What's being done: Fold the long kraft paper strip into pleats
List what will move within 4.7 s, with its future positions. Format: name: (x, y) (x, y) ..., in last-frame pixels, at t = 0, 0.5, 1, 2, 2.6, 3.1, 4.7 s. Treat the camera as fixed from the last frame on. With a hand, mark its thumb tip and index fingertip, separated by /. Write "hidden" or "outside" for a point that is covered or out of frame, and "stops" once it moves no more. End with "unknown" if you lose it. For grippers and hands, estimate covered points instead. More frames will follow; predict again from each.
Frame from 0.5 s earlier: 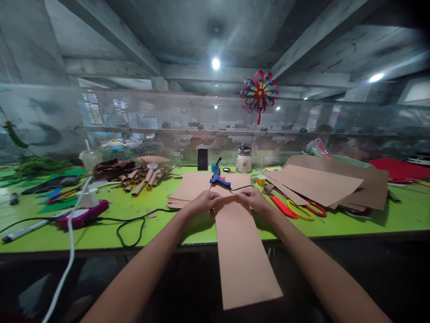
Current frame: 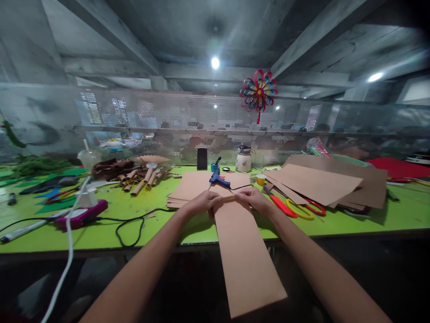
long kraft paper strip: (245, 252) (237, 257) (233, 255) (230, 260) (239, 254) (241, 250) (232, 266)
right hand: (236, 197)/(238, 204) (234, 200)/(234, 204) (233, 200)/(235, 204) (233, 202)/(239, 210) (236, 194)/(238, 200) (238, 192)/(243, 198) (230, 210)/(232, 214)

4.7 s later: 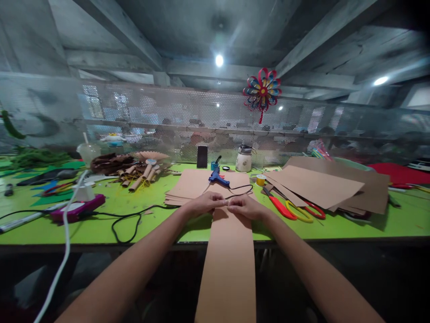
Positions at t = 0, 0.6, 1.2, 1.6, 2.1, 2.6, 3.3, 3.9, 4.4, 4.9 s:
long kraft paper strip: (228, 266) (241, 261) (224, 258) (218, 257) (220, 257) (225, 257) (230, 260) (223, 264) (236, 261) (231, 251)
right hand: (229, 209)/(230, 214) (231, 205)/(228, 207) (229, 206)/(226, 206) (230, 208)/(225, 205) (232, 204)/(222, 203) (228, 206)/(220, 203) (225, 207)/(222, 204) (228, 207)/(234, 214) (229, 207)/(227, 209) (231, 197)/(236, 205)

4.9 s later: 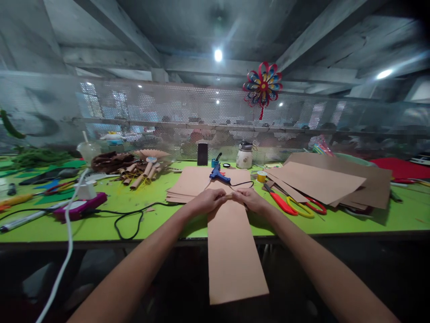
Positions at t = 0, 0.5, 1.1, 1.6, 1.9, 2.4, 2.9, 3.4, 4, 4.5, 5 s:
long kraft paper strip: (232, 247) (234, 241) (220, 245) (221, 250) (219, 254) (218, 254) (216, 256) (214, 251) (228, 255) (228, 258) (229, 259)
left hand: (229, 199)/(224, 204) (221, 200)/(223, 203) (225, 201)/(222, 205) (227, 203)/(223, 209) (228, 204)/(224, 209) (227, 204)/(225, 208) (228, 205)/(225, 209) (224, 197)/(216, 206) (221, 204)/(221, 208) (224, 205)/(223, 210) (224, 204)/(224, 208)
right hand: (232, 193)/(237, 202) (231, 198)/(230, 198) (232, 199)/(231, 205) (230, 204)/(229, 207) (226, 205)/(228, 209) (228, 203)/(229, 209) (227, 206)/(227, 210) (227, 203)/(230, 209) stops

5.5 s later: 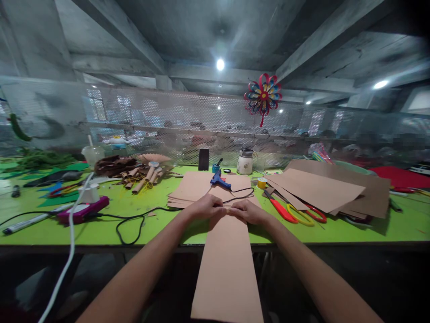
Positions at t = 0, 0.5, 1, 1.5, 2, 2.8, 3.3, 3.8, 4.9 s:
long kraft paper strip: (228, 264) (237, 264) (244, 260) (241, 268) (239, 260) (249, 255) (250, 252) (246, 245) (247, 238)
left hand: (226, 210)/(221, 215) (226, 212)/(218, 214) (226, 210)/(224, 211) (229, 213)/(228, 217) (230, 211)/(224, 217) (229, 212)/(221, 216) (228, 207)/(220, 215) (226, 201)/(215, 208) (226, 198)/(219, 205)
right hand: (230, 211)/(238, 219) (231, 209)/(236, 216) (234, 204)/(237, 209) (229, 212)/(231, 216) (233, 207)/(234, 211) (237, 201)/(240, 205) (239, 196)/(240, 202) (241, 192)/(246, 199) (248, 186)/(243, 193)

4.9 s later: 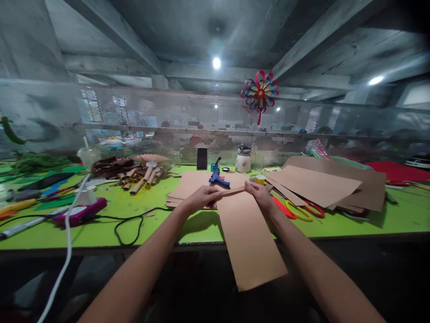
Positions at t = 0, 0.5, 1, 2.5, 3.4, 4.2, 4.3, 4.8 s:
long kraft paper strip: (247, 235) (238, 256) (227, 246) (235, 255) (232, 246) (235, 245) (235, 245) (238, 251)
left hand: (224, 195)/(218, 204) (231, 207)/(228, 215) (225, 193)/(229, 201) (225, 206)/(221, 212) (225, 204)/(222, 210) (225, 203)/(225, 209) (225, 204)/(224, 210) (229, 205)/(222, 213)
right hand: (247, 183)/(242, 190) (243, 209)/(237, 203) (238, 200)/(237, 203) (231, 208)/(227, 205) (233, 207)/(227, 201) (233, 202)/(226, 202) stops

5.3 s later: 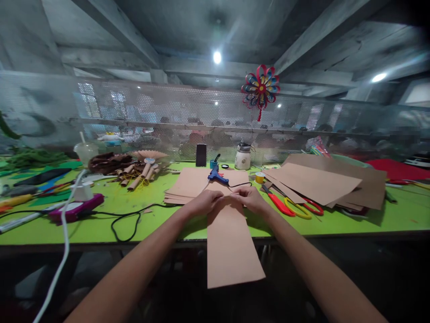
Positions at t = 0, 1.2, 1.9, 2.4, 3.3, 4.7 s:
long kraft paper strip: (231, 240) (229, 241) (231, 241) (234, 242) (235, 240) (229, 251)
left hand: (224, 200)/(224, 206) (225, 202)/(222, 207) (225, 201)/(219, 208) (220, 203)/(215, 210) (217, 203)/(215, 209) (222, 201)/(211, 207)

